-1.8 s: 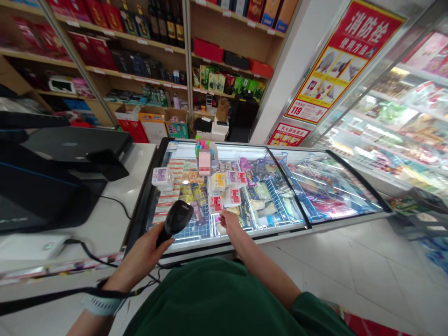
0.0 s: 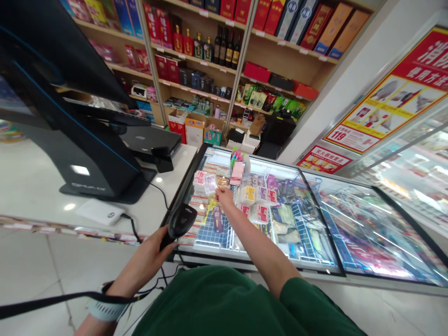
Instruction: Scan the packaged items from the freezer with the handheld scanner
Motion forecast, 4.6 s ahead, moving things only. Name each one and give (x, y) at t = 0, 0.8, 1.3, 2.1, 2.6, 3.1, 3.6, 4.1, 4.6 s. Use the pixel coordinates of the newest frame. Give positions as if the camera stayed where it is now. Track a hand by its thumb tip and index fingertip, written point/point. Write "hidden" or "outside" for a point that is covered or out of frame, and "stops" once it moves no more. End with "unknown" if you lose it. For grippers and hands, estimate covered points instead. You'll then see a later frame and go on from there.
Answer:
black handheld barcode scanner: (181, 222) (220, 225) (216, 226) (189, 221) (167, 222) (172, 220) (205, 222) (217, 223) (212, 222)
clear packet with purple label: hidden (232, 209) (246, 211) (246, 211) (246, 211) (246, 211) (246, 211) (246, 211) hidden
clear packet with red label: (199, 178) (199, 178) (199, 178) (199, 178) (199, 178) (205, 187) (219, 204) (231, 210) (248, 211)
left hand: (176, 240)/(176, 228) (215, 240)/(215, 228) (211, 242)/(211, 228) (185, 239)/(184, 226) (165, 241)/(164, 234) (170, 238)/(169, 229) (200, 239)/(200, 226) (212, 239)/(212, 228) (208, 238)/(207, 225)

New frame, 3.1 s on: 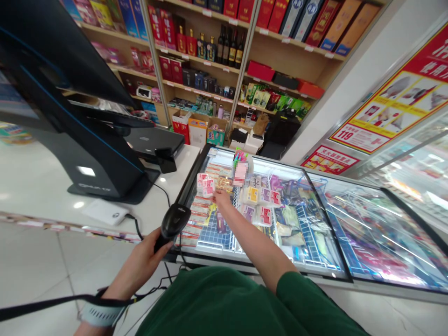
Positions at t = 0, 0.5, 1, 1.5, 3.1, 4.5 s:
black handheld barcode scanner: (174, 222) (208, 225) (219, 226) (215, 224) (178, 221) (208, 219)
clear packet with red label: (208, 188) (222, 205) (234, 211) (251, 212) (251, 212) hidden
clear packet with red label: (202, 179) (202, 179) (202, 179) (202, 179) (206, 184) (256, 213)
left hand: (172, 240)/(172, 231) (202, 242)/(202, 228) (214, 242)/(214, 230) (210, 241)/(210, 227) (176, 238)/(173, 229) (206, 237)/(202, 226)
right hand: (210, 190)/(213, 191) (231, 212)/(230, 210) (244, 218)/(245, 219) (254, 221)/(258, 222) (212, 185)/(212, 188) (263, 220)/(262, 225)

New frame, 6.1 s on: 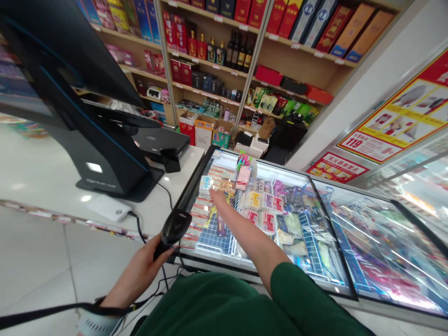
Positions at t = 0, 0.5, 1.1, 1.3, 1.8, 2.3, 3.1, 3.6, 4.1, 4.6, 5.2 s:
black handheld barcode scanner: (175, 227) (167, 226) (186, 224) (189, 224) (193, 224) (208, 220) (187, 227) (153, 232) (161, 225) (207, 223) (216, 223)
clear packet with blue label: (206, 183) (207, 184) (210, 193) (210, 197) (215, 200) (253, 221) stops
clear packet with blue label: hidden hidden (207, 185) (207, 185) (207, 185) (207, 185) (207, 185) (207, 185) (212, 189) (227, 205) (256, 217)
left hand: (173, 247)/(171, 239) (165, 245)/(164, 236) (182, 243)/(181, 230) (184, 243)/(183, 230) (190, 243)/(187, 230) (205, 238)/(202, 226) (183, 247)/(183, 233) (152, 252)/(150, 240) (160, 245)/(159, 237) (201, 241)/(201, 228) (212, 242)/(210, 229)

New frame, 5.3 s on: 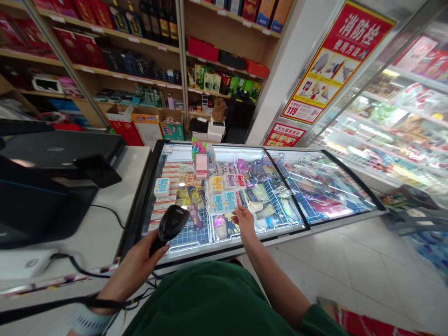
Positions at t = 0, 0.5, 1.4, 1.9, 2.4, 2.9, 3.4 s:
black handheld barcode scanner: (171, 224) (172, 223) (131, 237) (84, 259) (88, 252) (134, 237) (162, 228)
clear packet with blue label: (162, 187) (162, 187) (162, 187) (162, 187) (169, 187) (165, 202) (182, 205)
left hand: (169, 243)/(167, 232) (170, 244)/(168, 232) (129, 258)/(130, 244) (89, 280)/(88, 269) (92, 274)/(91, 265) (130, 260)/(129, 245) (156, 249)/(156, 235)
right hand: (235, 207)/(236, 207) (241, 202)/(243, 206) (175, 204)/(176, 207) unknown

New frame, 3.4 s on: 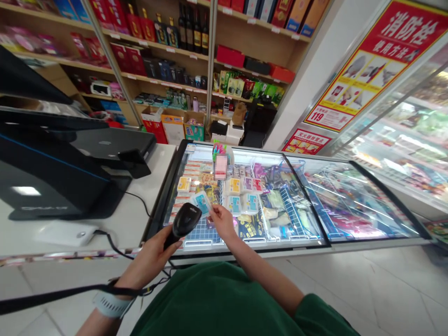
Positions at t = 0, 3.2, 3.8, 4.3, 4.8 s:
black handheld barcode scanner: (186, 221) (108, 255) (140, 232) (163, 226) (193, 226)
clear packet with blue label: (202, 203) hidden hidden (237, 204) (237, 204)
clear packet with yellow label: (184, 184) hidden hidden (204, 202) (212, 203)
left hand: (180, 239)/(180, 227) (108, 297)/(110, 260) (135, 269)/(137, 233) (158, 252)/(162, 228) (187, 248)/(189, 230)

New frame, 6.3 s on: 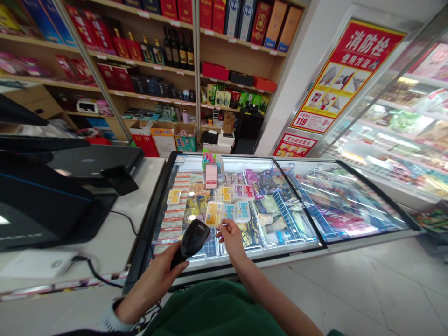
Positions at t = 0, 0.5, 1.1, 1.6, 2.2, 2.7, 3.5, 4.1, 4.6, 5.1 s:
black handheld barcode scanner: (194, 239) (183, 238) (172, 238) (139, 261) (105, 286) (128, 266) (201, 245) (211, 247) (203, 245) (189, 247)
clear packet with yellow label: (213, 214) (226, 191) stops
clear packet with yellow label: (174, 197) (174, 197) (174, 197) (174, 197) (172, 196) (175, 200) (214, 220) (222, 223) (236, 211) (242, 189)
left hand: (187, 258)/(189, 242) (178, 258)/(180, 244) (166, 260)/(168, 246) (134, 286)/(136, 268) (100, 314)/(104, 296) (126, 290)/(128, 277) (196, 268)/(198, 249) (206, 270)/(208, 249) (200, 270)/(201, 250) (185, 272)/(186, 253)
right hand: (219, 223)/(220, 223) (230, 196)/(231, 198) (230, 194)/(230, 194) (174, 207)/(183, 207) (163, 202)/(180, 196) (172, 210)/(183, 198) (217, 234)/(225, 220) (224, 238)/(233, 223) (235, 222)/(245, 212) (239, 195)/(251, 193)

